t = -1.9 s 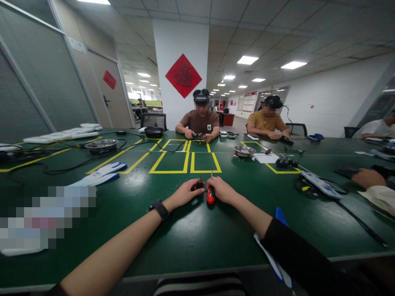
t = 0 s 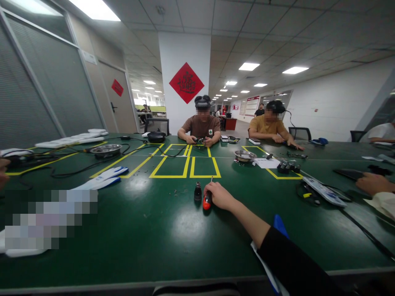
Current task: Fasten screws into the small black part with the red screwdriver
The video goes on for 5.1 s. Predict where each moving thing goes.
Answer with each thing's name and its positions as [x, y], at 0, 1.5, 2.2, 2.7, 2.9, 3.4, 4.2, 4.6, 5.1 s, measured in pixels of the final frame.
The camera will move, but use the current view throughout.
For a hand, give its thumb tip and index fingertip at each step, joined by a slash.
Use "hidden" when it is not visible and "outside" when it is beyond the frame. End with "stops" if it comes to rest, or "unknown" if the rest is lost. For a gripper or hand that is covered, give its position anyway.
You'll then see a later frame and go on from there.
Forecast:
red and black screwdriver: [207, 200] [209, 200] [240, 170] [225, 175] [222, 176] [219, 175] [221, 177] [219, 173] [217, 168]
right hand: [211, 195]/[206, 196] [212, 190]/[205, 192] [227, 178]/[224, 173] [213, 183]/[210, 178] [210, 184]/[208, 179] [208, 185]/[207, 179] [210, 185]/[208, 180] [207, 183]/[210, 176] [210, 179]/[208, 171]

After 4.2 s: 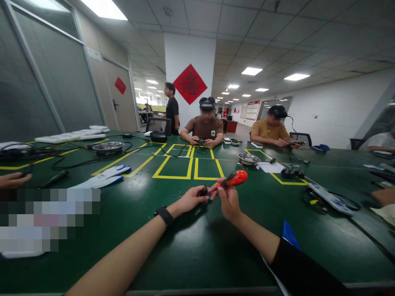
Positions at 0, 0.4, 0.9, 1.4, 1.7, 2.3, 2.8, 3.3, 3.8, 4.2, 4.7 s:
red and black screwdriver: [232, 180] [230, 176] [228, 171] [235, 177] [233, 176] [232, 176] [235, 177] [231, 178] [229, 177] [228, 174] [228, 170]
right hand: [221, 188]/[218, 182] [217, 186]/[220, 179] [221, 182]/[218, 173] [219, 183]/[223, 181] [223, 184]/[223, 176] [220, 186]/[220, 177] [223, 185]/[223, 178] [218, 187]/[220, 180] [218, 185]/[217, 177] [217, 184]/[219, 177] [221, 181]/[219, 172]

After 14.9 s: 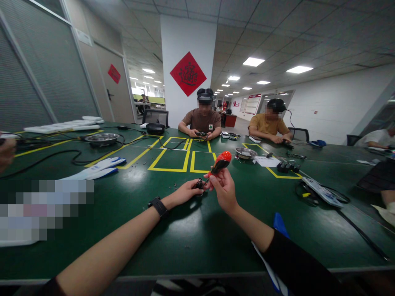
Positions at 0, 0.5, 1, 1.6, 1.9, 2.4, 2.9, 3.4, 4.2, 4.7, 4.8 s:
red and black screwdriver: [220, 163] [220, 163] [221, 163] [221, 163] [220, 164] [221, 166] [223, 162] [229, 168] [224, 163] stops

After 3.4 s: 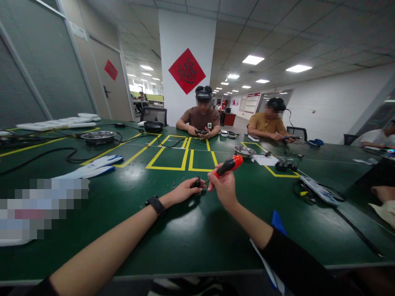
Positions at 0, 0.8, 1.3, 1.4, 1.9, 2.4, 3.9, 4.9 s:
right hand: [211, 174]/[217, 168] [212, 174]/[213, 166] [212, 174]/[213, 167] [212, 174]/[213, 167] [213, 174]/[215, 169] [218, 171]/[217, 172] [211, 177]/[211, 176] [206, 178]/[214, 172]

